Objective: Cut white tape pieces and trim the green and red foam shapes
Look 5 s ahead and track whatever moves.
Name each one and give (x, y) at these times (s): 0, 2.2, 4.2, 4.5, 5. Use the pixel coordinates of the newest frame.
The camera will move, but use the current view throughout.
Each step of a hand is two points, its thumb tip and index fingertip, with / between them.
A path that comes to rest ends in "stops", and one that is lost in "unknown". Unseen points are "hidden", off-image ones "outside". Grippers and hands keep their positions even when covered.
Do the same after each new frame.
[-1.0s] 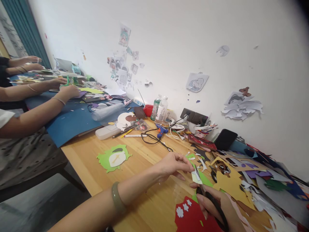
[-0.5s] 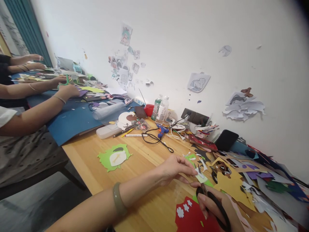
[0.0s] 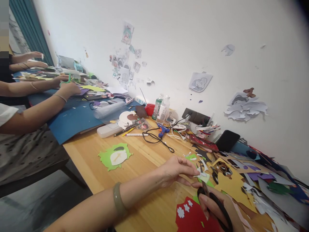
small white craft piece: (203, 177) (200, 179) (192, 170) stops
right hand: (201, 192)/(210, 215) (195, 195)/(200, 211) unknown

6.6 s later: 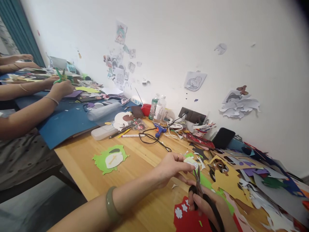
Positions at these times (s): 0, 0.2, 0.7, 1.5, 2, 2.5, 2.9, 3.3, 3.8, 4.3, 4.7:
small white craft piece: (191, 163) (193, 165) (193, 166) (194, 167) (193, 166) (192, 166) (192, 165) (193, 168) stops
left hand: (196, 169)/(194, 170) (198, 172)/(196, 171) (198, 172)/(195, 171) (199, 173)/(196, 172) (199, 173)/(196, 173) (197, 174)/(197, 172) (197, 171)/(196, 173) (198, 173)/(195, 175) (197, 174)/(195, 175) (196, 175)/(194, 175) (200, 181)/(197, 181)
right hand: (192, 193)/(189, 197) (194, 193)/(195, 210) (195, 191)/(200, 206) (195, 191)/(202, 209) (195, 192)/(194, 196) (196, 195)/(197, 197) (197, 198)/(197, 202) (195, 195)/(200, 213) unknown

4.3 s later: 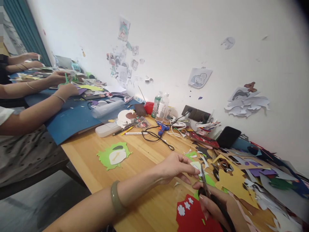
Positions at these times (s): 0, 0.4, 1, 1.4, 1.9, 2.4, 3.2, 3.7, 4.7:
small white craft piece: (196, 167) (198, 168) (198, 170) (199, 170) (198, 172) (198, 173) (199, 170) (200, 173) (195, 171)
left hand: (200, 173)/(198, 173) (205, 179)/(201, 180) (203, 174)/(197, 170) (201, 174)/(197, 172) (202, 173)/(197, 173) (203, 171)/(200, 171) (202, 172)/(198, 170) (202, 172)/(199, 172) (201, 172)/(196, 170)

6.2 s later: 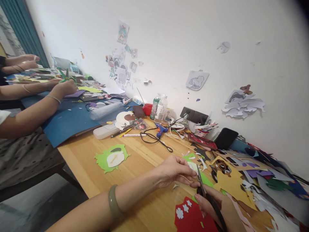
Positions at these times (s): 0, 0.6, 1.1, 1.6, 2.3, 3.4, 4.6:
right hand: (193, 194)/(194, 198) (195, 198)/(200, 203) (195, 194)/(197, 198) (195, 191)/(201, 213) (199, 196)/(199, 201) (195, 193)/(195, 197) (196, 194)/(196, 197)

